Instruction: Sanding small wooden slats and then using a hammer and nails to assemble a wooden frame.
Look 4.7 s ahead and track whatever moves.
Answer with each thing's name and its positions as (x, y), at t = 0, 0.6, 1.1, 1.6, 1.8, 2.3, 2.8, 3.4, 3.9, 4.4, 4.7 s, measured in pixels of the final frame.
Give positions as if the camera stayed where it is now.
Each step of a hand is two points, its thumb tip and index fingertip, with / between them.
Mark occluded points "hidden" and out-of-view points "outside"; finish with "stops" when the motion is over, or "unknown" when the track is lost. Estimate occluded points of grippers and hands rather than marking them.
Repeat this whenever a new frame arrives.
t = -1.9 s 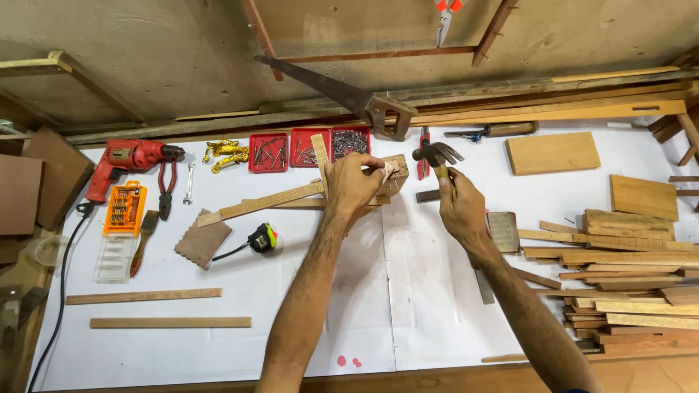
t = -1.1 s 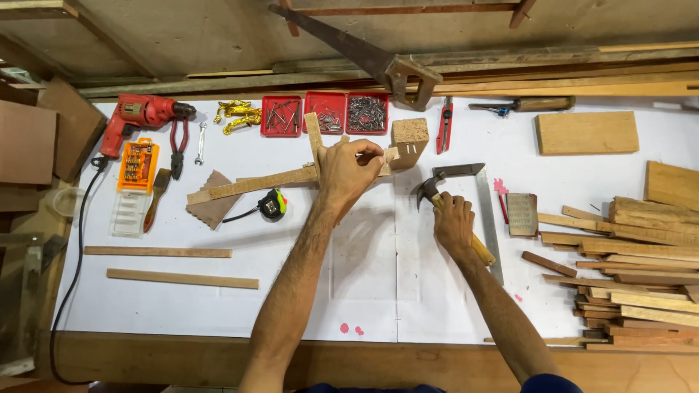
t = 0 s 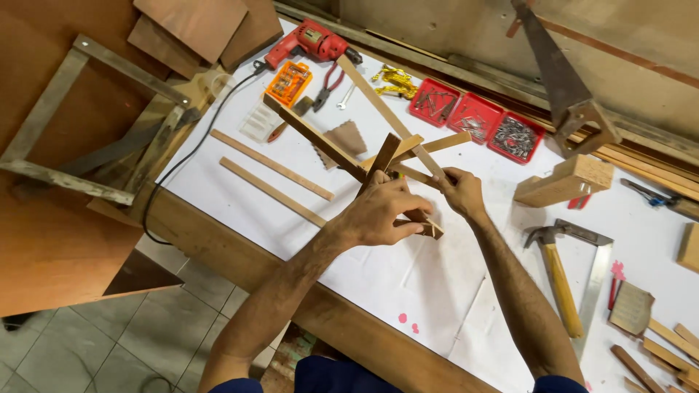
frame of thin wooden slats: (369, 147) (200, 148) (157, 147) (150, 144) (150, 143) (143, 149) (154, 148) stops
pair of long wooden slats: (273, 180) (273, 180) (273, 180) (273, 180) (273, 180) (273, 180) (286, 182) (342, 210) (408, 226) (439, 234) (393, 215)
left hand: (421, 232)/(425, 215) (213, 227)/(215, 218) (175, 215)/(177, 210) (171, 216)/(174, 209) (169, 214)/(176, 206) (187, 227)/(192, 221) (240, 218)/(243, 214) (305, 244)/(307, 226) (381, 262)/(386, 257) (417, 264)/(424, 260) (383, 257)/(390, 251)
right hand: (435, 177)/(438, 173) (270, 149)/(271, 141) (227, 145)/(227, 136) (213, 139)/(213, 129) (213, 144)/(214, 128) (228, 163)/(243, 160) (262, 221)/(271, 210) (335, 255)/(340, 240) (422, 275)/(430, 269) (471, 299)/(478, 291) (421, 273)/(426, 267)

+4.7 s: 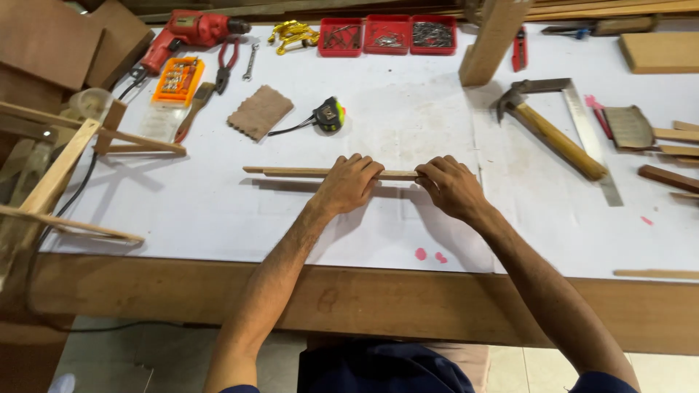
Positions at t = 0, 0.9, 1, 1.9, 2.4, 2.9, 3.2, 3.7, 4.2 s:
pair of long wooden slats: (366, 175) (312, 44) (310, 66) (302, 92) (251, 155) (227, 176) (196, 178) (196, 174) (189, 186)
left hand: (375, 185)/(379, 176) (302, 77)/(300, 62) (308, 93)/(304, 74) (273, 125)/(260, 125) (217, 174)/(199, 171) (202, 188)/(199, 171) (195, 190)/(197, 172) (217, 183)/(221, 165) (335, 158)/(326, 126)
right hand: (419, 182)/(420, 174) (292, 46)/(290, 31) (293, 60)/(292, 50) (277, 117)/(331, 38) (268, 166)/(256, 99) (241, 184)/(239, 174) (221, 187)/(223, 179) (261, 190)/(257, 167) (367, 166)/(365, 142)

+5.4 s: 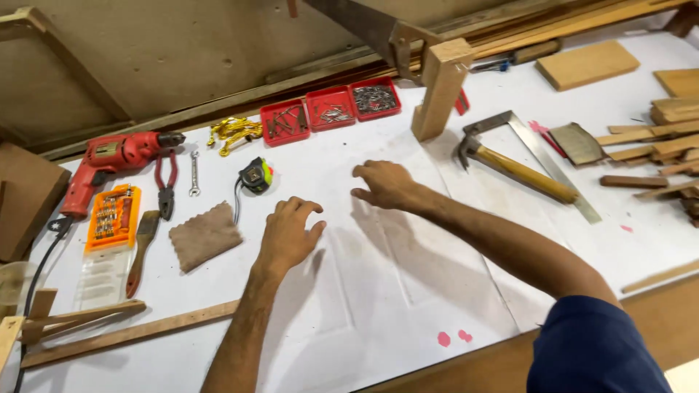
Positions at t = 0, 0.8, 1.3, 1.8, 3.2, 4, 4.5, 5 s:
claw hammer with wooden handle: (516, 171) (475, 174) (357, 161) (345, 149) (336, 135) stops
left hand: (322, 226)/(318, 212) (443, 201)/(444, 162) (335, 174)/(336, 162) (327, 163)/(320, 147) (605, 175)/(602, 171) (598, 162)/(605, 149) (594, 157)/(601, 145) (639, 140)/(640, 125)
right hand: (354, 194)/(357, 177) (487, 188)/(485, 172) (378, 165)/(371, 154) (365, 153)/(358, 137) (649, 155)/(657, 136) (638, 158)/(642, 144) (644, 156)/(641, 138) (650, 138)/(649, 130)

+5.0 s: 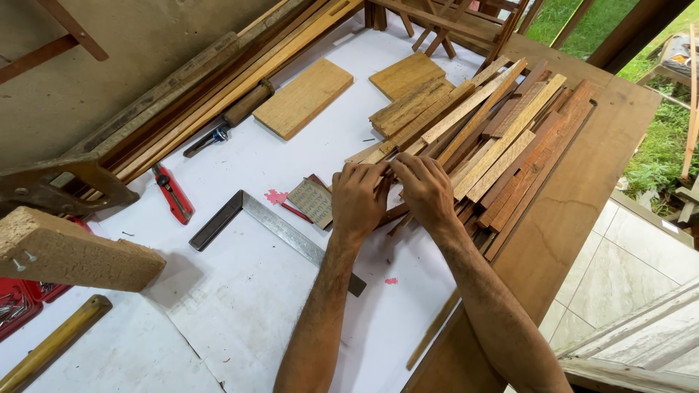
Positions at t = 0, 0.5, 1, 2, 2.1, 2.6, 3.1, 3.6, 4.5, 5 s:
short thin wooden slat: (382, 164) (382, 154) (388, 143) (402, 120) (384, 124) (334, 172) (267, 262) (213, 355) (220, 383) (219, 377)
folded piece of sandpaper: (311, 201) (311, 201) (311, 201) (311, 201) (311, 201) (311, 201) (322, 202) (276, 262) (236, 332) (237, 318)
left hand: (389, 180)/(383, 164) (363, 164)/(367, 177) (372, 171)/(359, 147) (381, 182)/(374, 172) (378, 176)/(363, 151) (353, 176)/(346, 166) (287, 255)/(276, 242) (232, 335)/(227, 331) (234, 358)/(232, 348) (234, 362)/(228, 347)
right hand: (401, 169)/(394, 163) (401, 173)/(402, 142) (409, 175)/(413, 155) (430, 142)/(430, 138) (424, 146)/(426, 141) (397, 170)/(400, 159) (321, 212)/(326, 178) (277, 237)/(275, 218) (228, 322)/(233, 300) (231, 306)/(240, 290)

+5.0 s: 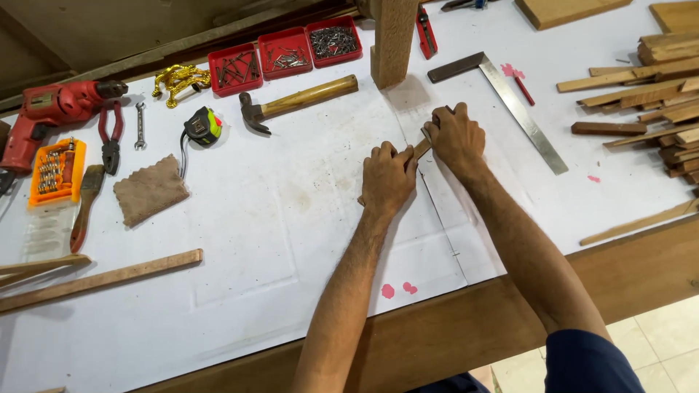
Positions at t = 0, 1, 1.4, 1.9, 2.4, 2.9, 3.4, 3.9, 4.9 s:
short thin wooden slat: (402, 164) (401, 167) (403, 161) (403, 161) (398, 166) (408, 162) (400, 156) (391, 173) (391, 173)
folded piece of sandpaper: (435, 131) (428, 142) (442, 130) (448, 128) (443, 129) (436, 144) (437, 135) (445, 147) (445, 147)
thick wooden block with nails: (392, 42) (392, 42) (392, 42) (392, 42) (392, 42) (392, 42) (392, 42) outside (503, 5)
left hand: (416, 161)/(413, 151) (408, 162)/(403, 154) (408, 162)/(404, 150) (409, 159)/(405, 148) (411, 158)/(408, 147) (413, 161)/(410, 147) (404, 149)/(398, 135) (383, 31)/(361, 5) (478, 39)/(471, 8)
right hand: (425, 126)/(434, 120) (422, 135)/(433, 135) (432, 124)/(444, 119) (428, 134)/(450, 105) (426, 135)/(444, 120) (418, 147)/(436, 132) (416, 129)/(437, 97) (373, 48)/outside (506, 42)/outside

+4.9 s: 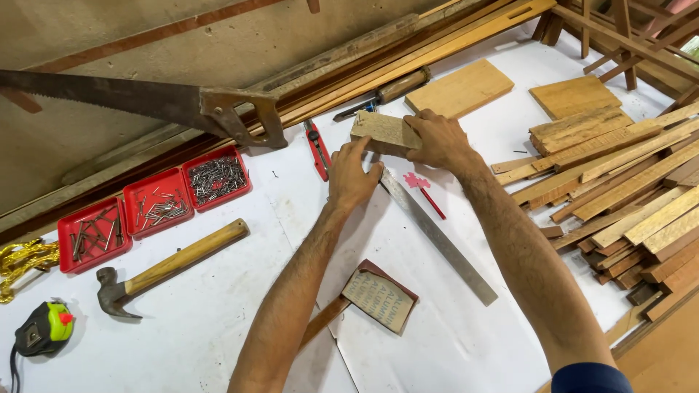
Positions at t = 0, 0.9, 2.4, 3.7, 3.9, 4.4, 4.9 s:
short thin wooden slat: (325, 317) (328, 299) (321, 303) (335, 301) (340, 298) (353, 309) (359, 309)
folded piece of sandpaper: (380, 296) (365, 291) (303, 336) (341, 288) (334, 300) (332, 267) (335, 251)
thick wooden block with nails: (395, 134) (397, 164) stops
left hand: (380, 166)/(366, 138) (311, 347)/(308, 326) (285, 369)/(274, 359) (326, 304)/(322, 286) (333, 330)/(318, 284) (342, 340)/(309, 277) (343, 336)/(320, 287)
right hand: (411, 160)/(406, 119) (362, 329)/(359, 283) (303, 367)/(295, 346) (337, 319)/(331, 297) (340, 330)/(328, 318) (323, 287)/(319, 276) (327, 274)/(325, 265)

